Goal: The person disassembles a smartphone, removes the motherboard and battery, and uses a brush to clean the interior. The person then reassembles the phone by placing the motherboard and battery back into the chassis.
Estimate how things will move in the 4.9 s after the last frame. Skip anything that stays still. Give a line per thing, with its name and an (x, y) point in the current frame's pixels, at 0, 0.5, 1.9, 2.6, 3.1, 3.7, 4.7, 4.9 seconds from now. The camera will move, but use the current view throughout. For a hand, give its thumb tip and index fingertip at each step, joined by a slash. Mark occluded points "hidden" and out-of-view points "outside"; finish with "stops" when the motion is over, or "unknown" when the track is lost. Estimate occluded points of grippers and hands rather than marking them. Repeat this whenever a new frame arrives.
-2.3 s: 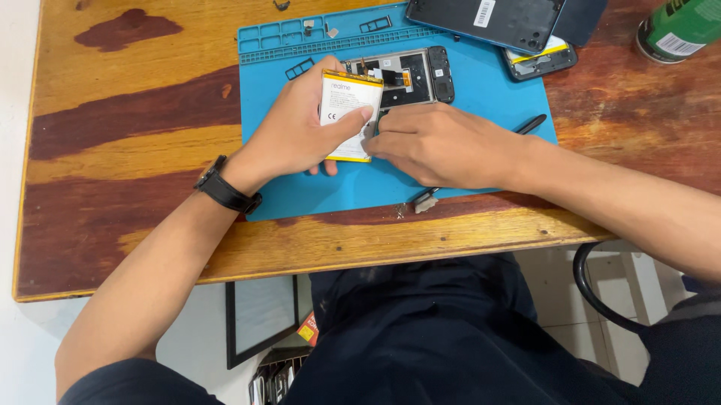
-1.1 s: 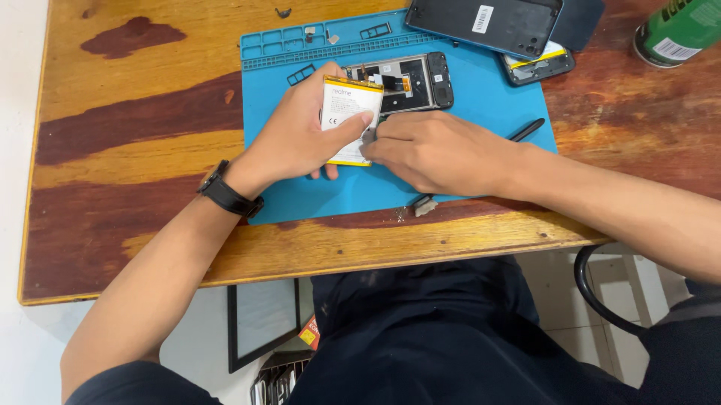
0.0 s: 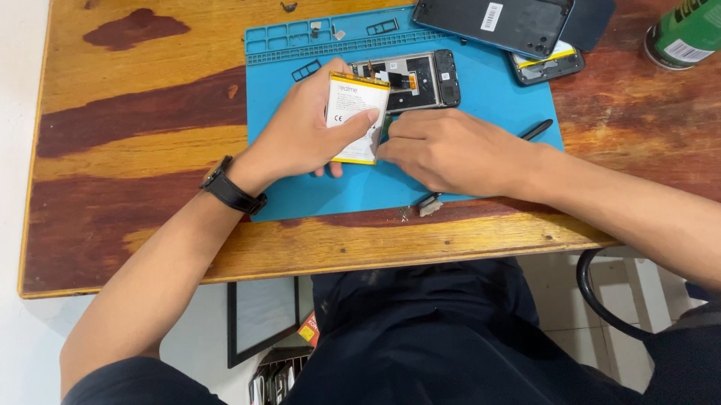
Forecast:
white phone battery with yellow edges: (356, 118) (355, 118) (354, 118) (363, 109) (366, 122) (366, 122) (362, 116) (348, 85)
left hand: (374, 116)/(358, 98) (374, 117)/(356, 98) (373, 116)/(354, 99) (371, 105)/(379, 75) (380, 125)/(383, 90) (379, 127)/(384, 104) (373, 118)/(375, 87) (363, 93)/(358, 72)
right hand: (396, 166)/(376, 154) (397, 166)/(375, 153) (391, 164)/(373, 153) (406, 124)/(402, 111) (413, 90)/(420, 79) (411, 98)/(413, 85) (418, 73)/(421, 68) (427, 55)/(436, 56)

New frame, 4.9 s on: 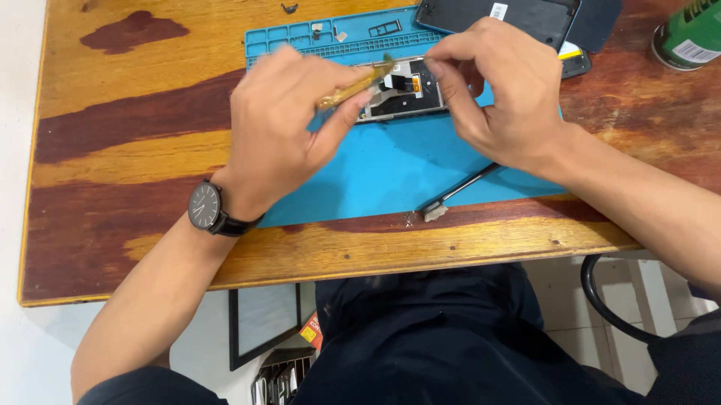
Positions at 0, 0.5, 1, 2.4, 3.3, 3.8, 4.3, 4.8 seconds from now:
white phone battery with yellow edges: (351, 89) (376, 116) (377, 120) (386, 116) (350, 158) (356, 157) stops
left hand: (367, 97)/(363, 77) (348, 118)/(349, 127) (364, 115)/(345, 121) (373, 103)/(379, 97) (370, 151)/(366, 133) (377, 149)/(374, 136) stops
right hand: (432, 59)/(441, 61) (442, 53)/(447, 53) (404, 113)/(404, 102) (431, 63)/(438, 58) (408, 110)/(409, 102) (400, 116)/(400, 104) (403, 126)/(401, 119) (404, 146)/(400, 130)

